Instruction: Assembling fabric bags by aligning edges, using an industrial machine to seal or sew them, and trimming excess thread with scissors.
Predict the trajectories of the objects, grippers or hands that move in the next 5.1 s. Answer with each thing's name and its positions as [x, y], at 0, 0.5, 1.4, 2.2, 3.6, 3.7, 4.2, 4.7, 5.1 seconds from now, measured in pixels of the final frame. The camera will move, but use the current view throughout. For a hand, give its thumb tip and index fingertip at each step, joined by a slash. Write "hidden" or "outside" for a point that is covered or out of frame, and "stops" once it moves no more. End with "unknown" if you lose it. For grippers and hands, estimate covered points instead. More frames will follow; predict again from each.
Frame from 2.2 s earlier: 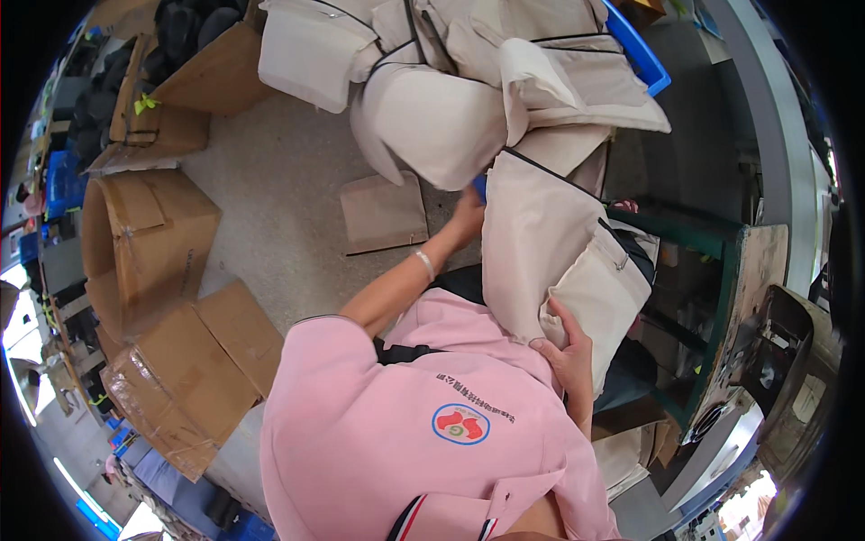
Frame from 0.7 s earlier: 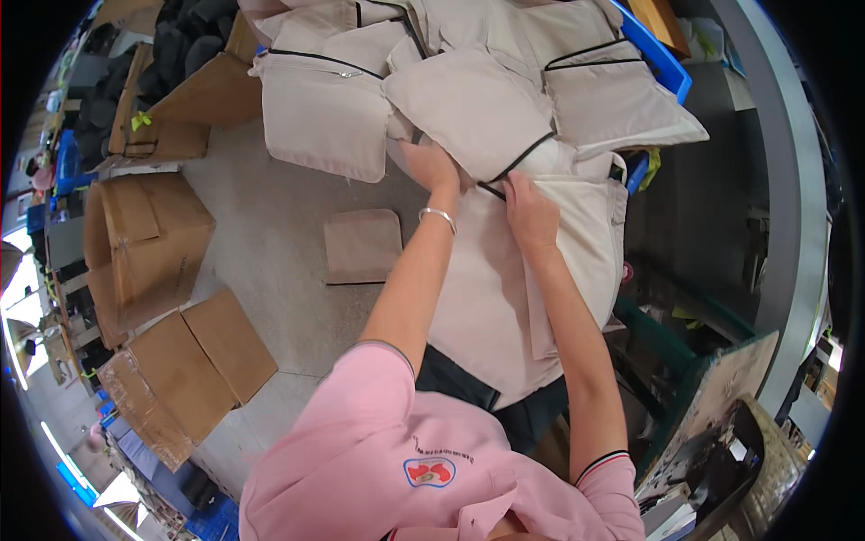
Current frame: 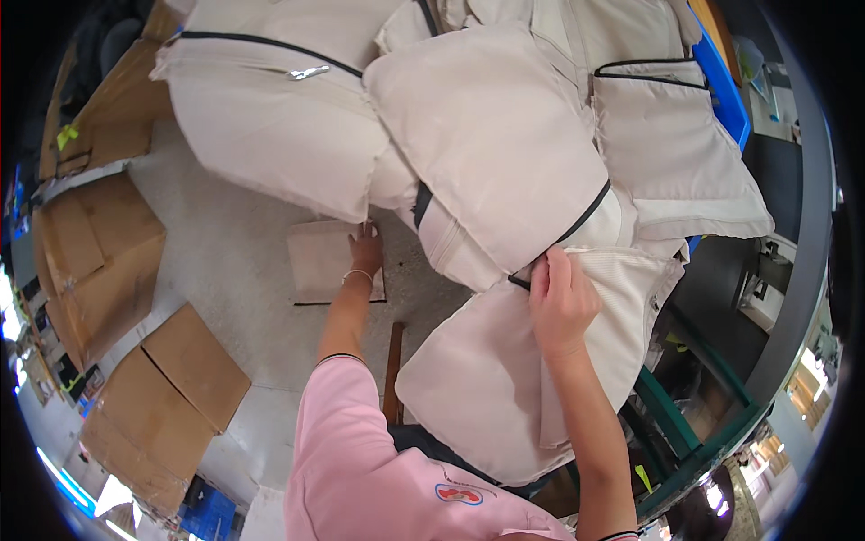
small beige zippered pocket panel: [333, 262] [332, 272] [164, 173] [567, 213] stops
blue plastic crate of fabric panels: [493, 122] [493, 122] [493, 122] [493, 122] [508, 122] [508, 132] [553, 150] [568, 164] [568, 164]
beige fabric panel with black trim: [615, 325] [633, 316] [607, 325] [600, 335] [612, 423] [617, 448] [608, 454] [590, 496] [542, 533]
left hand: [379, 246]/[376, 232] [373, 236]/[373, 215] [257, 39]/outside [290, 241]/[291, 209] [334, 256]/[327, 218] [339, 273]/[330, 235] [399, 319]/[389, 271] [417, 430]/[412, 408] [569, 216]/[575, 219]
right hand: [546, 258]/[550, 253] [540, 268]/[543, 260] [504, 258]/[533, 236] [493, 266]/[527, 247] [572, 371]/[598, 353] [579, 410]/[602, 393] [558, 448]/[559, 432] [553, 485]/[560, 471] [530, 532]/[533, 519]

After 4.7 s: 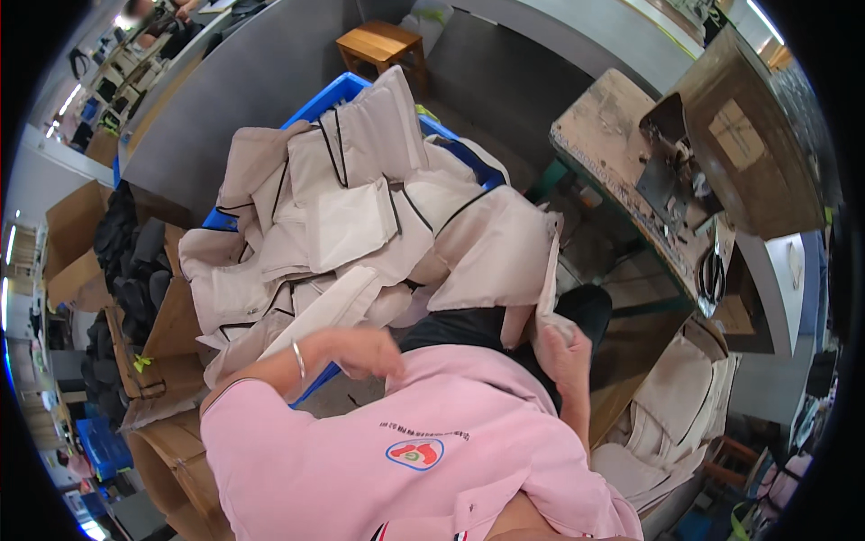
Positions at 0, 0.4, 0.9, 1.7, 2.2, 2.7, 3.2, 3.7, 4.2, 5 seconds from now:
black-handled scissors: [711, 270] [711, 270] [711, 270] [711, 270] [711, 270] [711, 263] [692, 358] [656, 353] [625, 317] [618, 329]
small beige zippered pocket panel: [354, 223] [354, 223] [354, 223] [354, 223] [354, 223] [354, 223] [354, 223] [348, 242] [373, 246] [526, 305]
beige fabric panel with black trim: [550, 291] [598, 367] [590, 354] [574, 330] [578, 322] stops
left hand: [392, 368]/[391, 366] [387, 230]/[395, 228] [365, 233]/[380, 230] [353, 260]/[363, 256] [339, 276]/[359, 263] [340, 274]/[355, 260] [381, 239]/[377, 226] [377, 246]/[377, 234] [370, 227]/[365, 220] [595, 286]/[597, 271]
right hand: [548, 330]/[548, 321] [636, 396]/[633, 387] [628, 374]/[641, 371] [581, 361]/[592, 348] [643, 343]/[646, 341] [706, 275]/[713, 278] [691, 366]/[702, 360] [649, 371]/[664, 358] [612, 318]/[610, 312] [589, 319]/[603, 324]

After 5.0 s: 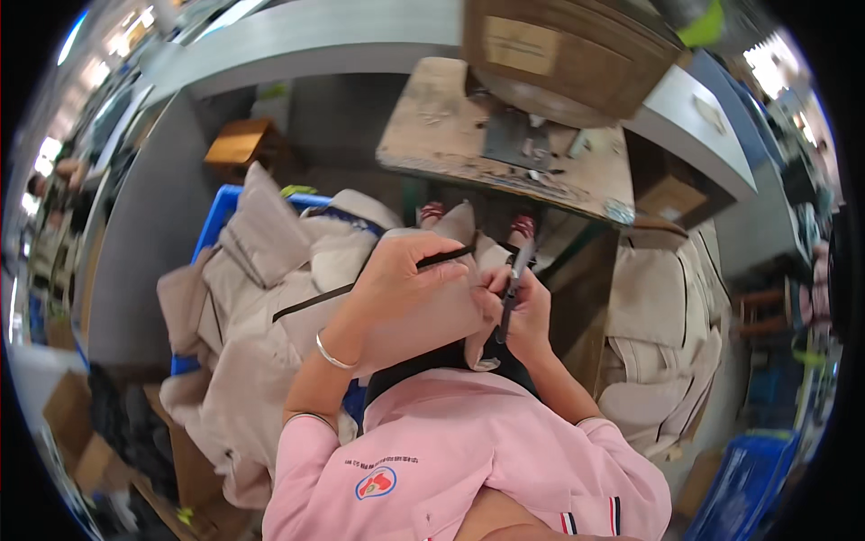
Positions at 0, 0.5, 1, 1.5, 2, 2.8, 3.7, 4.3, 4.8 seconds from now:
black-handled scissors: [512, 289] [524, 261] [522, 266] [531, 238] [524, 241] [391, 396] [427, 367] [428, 369] [477, 335]
small beige zippered pocket panel: [400, 318] [465, 259] [468, 256] [463, 199] [464, 186] [362, 362] [364, 386] [366, 387] [376, 375]
left hand: [454, 268]/[455, 252] [506, 209]/[501, 207] [503, 211]/[503, 212] [499, 141]/[500, 137] [507, 142]/[504, 133] [322, 331]/[298, 319] [293, 313]/[280, 303] [309, 402]/[317, 402] [300, 325]/[283, 317]
right hand: [478, 296]/[494, 292] [508, 278]/[534, 269] [503, 284]/[531, 280] [501, 247]/[509, 242] [494, 247]/[502, 242] [413, 393]/[404, 380] [432, 380]/[429, 365] [435, 381]/[431, 366] [464, 355]/[457, 340]

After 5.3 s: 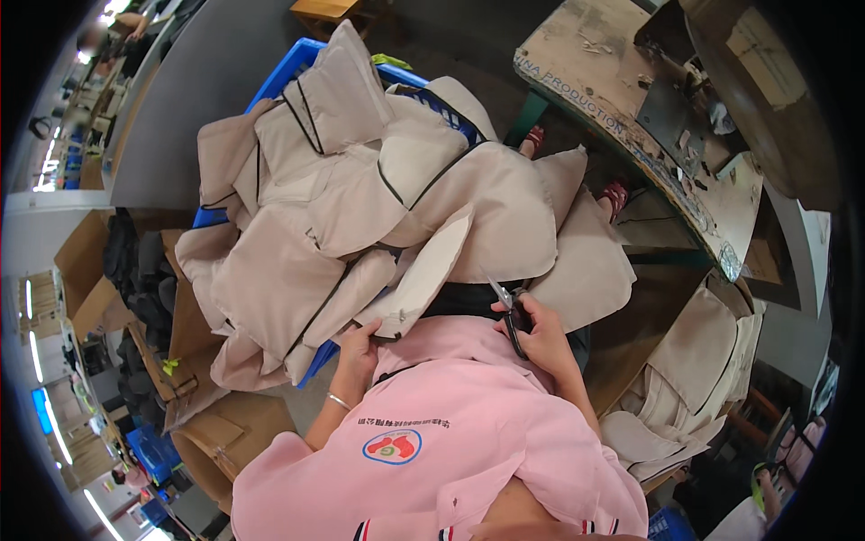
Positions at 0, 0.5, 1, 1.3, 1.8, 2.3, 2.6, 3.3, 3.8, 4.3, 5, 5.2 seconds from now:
black-handled scissors: [511, 311] [563, 304] [547, 270] [546, 289] [533, 280] [582, 243] [603, 263] [668, 268] [733, 234] stops
small beige zippered pocket panel: [423, 277] [387, 256] [442, 227] [426, 211] [419, 220] [501, 233] [518, 247] [538, 180] [537, 163] [528, 264] [724, 406] [724, 406]
left hand: [378, 315]/[370, 305] [317, 203]/[329, 189] [495, 144]/[507, 154] [406, 138]/[411, 135] [407, 133]/[407, 135] [553, 159]/[551, 158] [602, 195]/[598, 194] [652, 117]/[646, 114] [663, 105]/[665, 92] [668, 261]/[676, 249] unknown
right hand: [504, 325]/[502, 310] [537, 306]/[549, 293] [516, 278]/[529, 265] [527, 291]/[520, 282] [512, 283]/[515, 279] [554, 257]/[578, 252] [572, 269]/[593, 270] [645, 260]/[657, 267] [722, 247]/[740, 258] [613, 294]/[607, 285] [670, 437]/[679, 455] [599, 315]/[609, 299]

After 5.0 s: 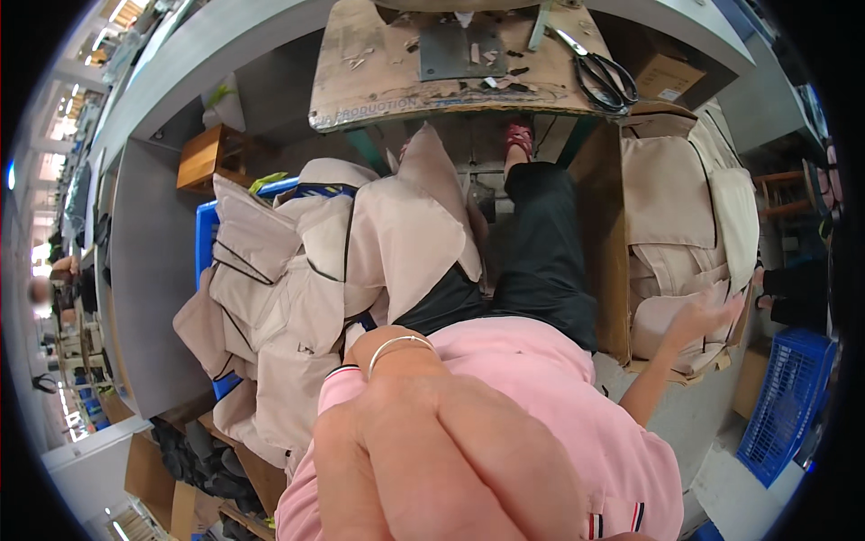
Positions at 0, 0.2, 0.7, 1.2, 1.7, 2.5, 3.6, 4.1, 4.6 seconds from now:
beige fabric panel with black trim: hidden hidden [468, 213] [407, 246] [569, 226] [632, 283] [557, 106] [567, 104] [704, 189]
beige fabric panel with black trim: [432, 176] [432, 176] [432, 176] [432, 176] [432, 176] [510, 265] [435, 147] [432, 134] [483, 211]
left hand: outside outside [429, 266]/[425, 239] [364, 236]/[391, 197] [508, 287]/[513, 270] [540, 283]/[544, 275] [461, 59]/[464, 47] [422, 47]/[423, 40] [461, 148]/[462, 146]
right hand: [708, 286]/[730, 293] [553, 244]/[550, 224] [469, 254]/[471, 255] [431, 369]/[435, 359] [618, 339]/[610, 350] [561, 264]/[550, 247] [497, 55]/[492, 46] [515, 41]/[515, 35] [662, 114]/[671, 122]

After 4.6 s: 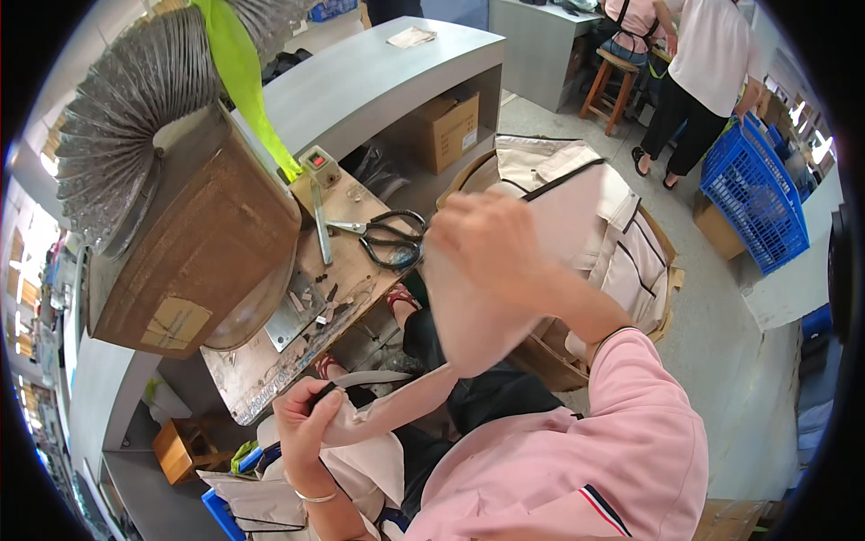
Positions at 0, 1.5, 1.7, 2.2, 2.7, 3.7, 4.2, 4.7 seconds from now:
beige fabric panel with black trim: [389, 408] [493, 342] [469, 344] [421, 286] [411, 291] [510, 218] stops
beige fabric panel with black trim: hidden hidden hidden hidden hidden [347, 388] [333, 389] [339, 419]
left hand: [335, 394]/[335, 392] [370, 374]/[376, 369] [344, 371]/[353, 366] [320, 323]/[326, 308] [320, 328]/[324, 320] [346, 421]/[328, 413] [358, 430]/[332, 421] [339, 439]/[317, 433]
right hand: [442, 236]/[453, 232] [542, 251]/[531, 244] [521, 258]/[509, 251] [467, 201]/[458, 196] [441, 199]/[434, 197] [487, 276]/[480, 258] [378, 381]/[368, 374] [418, 392]/[385, 390]

